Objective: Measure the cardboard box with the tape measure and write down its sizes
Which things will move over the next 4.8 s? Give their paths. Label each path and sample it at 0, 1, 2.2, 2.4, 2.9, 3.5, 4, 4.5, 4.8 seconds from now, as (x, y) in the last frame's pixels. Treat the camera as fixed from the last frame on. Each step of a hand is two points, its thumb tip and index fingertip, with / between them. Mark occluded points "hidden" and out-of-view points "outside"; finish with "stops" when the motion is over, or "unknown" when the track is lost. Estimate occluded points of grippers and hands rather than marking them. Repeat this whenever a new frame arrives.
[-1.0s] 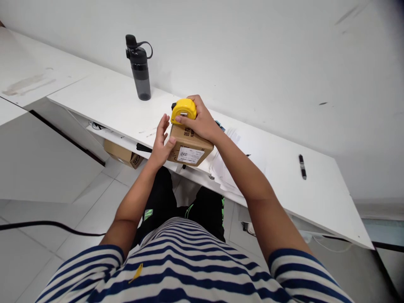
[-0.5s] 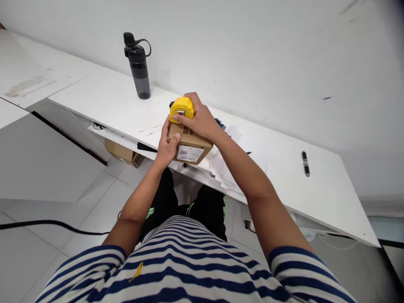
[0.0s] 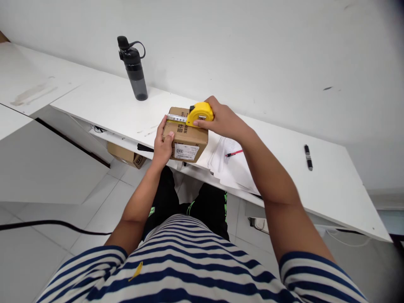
yellow tape measure: (200, 114) (226, 118) (228, 118) (226, 116) (226, 118) (220, 169) (219, 176) (210, 176) (210, 176)
red pen: (234, 153) (234, 153) (234, 153) (234, 153) (234, 153) (234, 153) (252, 131) (247, 156) (245, 157)
left hand: (172, 132)/(166, 116) (172, 131)/(167, 114) (176, 135)/(176, 115) (175, 135)/(177, 115) (183, 139)/(184, 111) (229, 176)/(224, 161) (225, 185)/(221, 176) (216, 183)/(214, 175) (215, 182)/(213, 175)
right hand: (193, 125)/(198, 110) (219, 129)/(224, 115) (221, 128)/(225, 112) (217, 127)/(221, 111) (216, 130)/(222, 110) (255, 167)/(227, 156) (243, 138)/(241, 142) (232, 148)/(237, 160) (230, 150)/(237, 160)

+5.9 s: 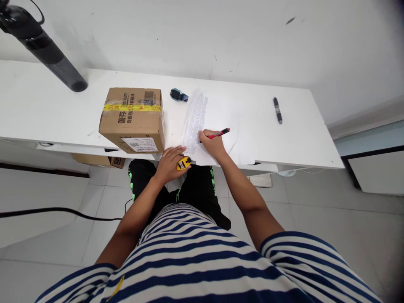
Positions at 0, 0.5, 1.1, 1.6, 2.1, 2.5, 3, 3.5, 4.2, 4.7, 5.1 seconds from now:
yellow tape measure: (184, 163) (184, 162) (183, 162) (157, 177) (96, 100) (100, 107) (109, 99) (112, 104) (168, 125) (182, 130) (148, 113)
small cardboard box with yellow tape: (133, 120) (133, 120) (133, 120) (133, 120) (137, 137) (142, 138) (149, 137) (147, 139) (144, 136) (147, 134) (145, 138)
red pen: (216, 135) (217, 133) (220, 134) (206, 134) (188, 134) stops
left hand: (190, 167)/(185, 160) (190, 167)/(186, 160) (190, 167)/(187, 159) (175, 192)/(167, 163) (110, 126)/(94, 112) (111, 127)/(103, 113) (111, 123)/(111, 110) (111, 122)/(106, 106) (114, 124)/(124, 110) stops
right hand: (200, 132)/(207, 141) (201, 131)/(208, 140) (205, 126)/(203, 134) (181, 149)/(172, 115) (96, 112)/(77, 83) (109, 118)/(87, 105) (109, 110)/(91, 89) (111, 115)/(98, 86) (166, 140)/(166, 114) (178, 145)/(179, 118) (140, 120)/(139, 93)

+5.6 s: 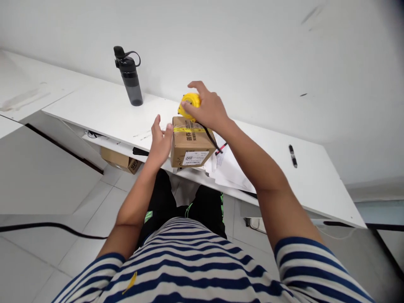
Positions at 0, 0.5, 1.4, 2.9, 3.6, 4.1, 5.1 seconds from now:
yellow tape measure: (189, 105) (194, 111) (213, 156) (171, 123) (222, 131) (221, 129) (202, 172)
small cardboard box with yellow tape: (192, 142) (196, 145) (195, 144) (185, 150) (185, 142) (184, 142) (179, 131)
left hand: (171, 123)/(163, 111) (182, 121)/(181, 104) (184, 121)/(193, 120) (168, 138)/(160, 123) (169, 138)/(171, 127) (170, 137)/(170, 126) (209, 181)/(206, 162)
right hand: (185, 104)/(188, 90) (190, 108)/(192, 104) (207, 155)/(209, 143) (171, 131)/(164, 114) (222, 137)/(215, 122) (220, 135)/(215, 119) (224, 174)/(204, 156)

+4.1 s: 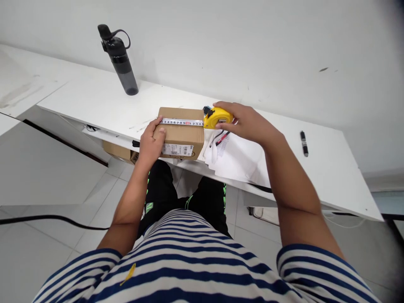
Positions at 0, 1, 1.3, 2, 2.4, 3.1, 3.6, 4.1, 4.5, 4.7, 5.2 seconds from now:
yellow tape measure: (218, 118) (195, 167) (218, 165) (209, 166) (209, 166) (209, 166) (209, 166) (209, 166) (209, 166) (209, 167) (208, 150)
small cardboard box with yellow tape: (180, 133) (171, 122) stops
red pen: (223, 138) (223, 138) (222, 135) (240, 147) (235, 148) (237, 148) (238, 149) (239, 149) (239, 149) (234, 146) (221, 155)
left hand: (162, 129)/(163, 117) (201, 177)/(200, 156) (223, 175)/(224, 163) (215, 174)/(216, 161) (215, 174)/(216, 161) (214, 174)/(215, 162) (214, 174)/(215, 163) (215, 174)/(214, 164) (215, 174)/(215, 163) (215, 176)/(217, 163) (211, 166)/(205, 132)
right hand: (216, 125)/(211, 107) (218, 169)/(198, 149) (232, 132)/(227, 124) (226, 138)/(227, 150) (221, 144)/(228, 152) (222, 143)/(229, 153) (224, 143)/(232, 153) (225, 143)/(233, 153) (224, 142)/(228, 153) (230, 140)/(229, 139) (205, 173)/(205, 136)

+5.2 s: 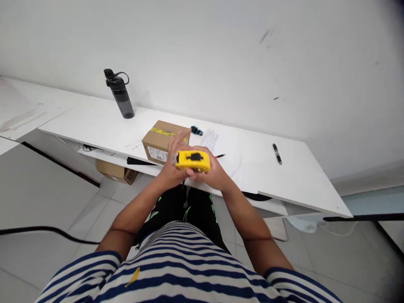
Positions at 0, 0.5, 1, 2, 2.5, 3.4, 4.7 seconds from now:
yellow tape measure: (193, 160) (153, 124) (198, 140) (174, 112) (162, 121) (185, 132) hidden
small cardboard box with yellow tape: (163, 141) (170, 150) (171, 146) (172, 143) (172, 146) (172, 145) (161, 149)
left hand: (194, 171)/(190, 146) (154, 138)/(148, 129) (154, 138)/(152, 131) (161, 143)/(151, 134) (158, 133)/(157, 125) (158, 134)/(160, 128) (145, 143)/(142, 132)
right hand: (190, 178)/(190, 149) (151, 129)/(148, 117) (195, 146)/(192, 133) (169, 112)/(170, 102) (159, 125)/(158, 115) (179, 137)/(180, 122) unknown

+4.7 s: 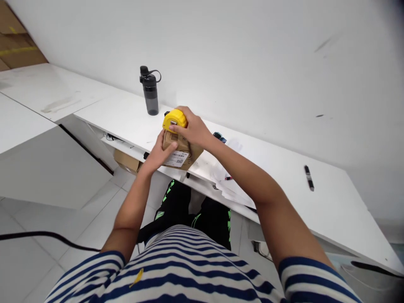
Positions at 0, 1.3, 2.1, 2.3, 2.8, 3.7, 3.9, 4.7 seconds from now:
yellow tape measure: hidden (221, 135) (234, 139) (233, 140) (232, 138) (209, 106) (205, 118) (258, 153)
small cardboard box with yellow tape: (182, 149) (188, 143) (188, 143) (189, 142) (189, 142) (177, 133) (184, 137) (212, 133)
left hand: (173, 141)/(169, 130) (179, 133)/(177, 121) (179, 132)/(178, 121) (179, 132)/(178, 121) (180, 132)/(178, 121) (156, 126)/(159, 121) (158, 130)/(165, 130) (201, 132)/(198, 124)

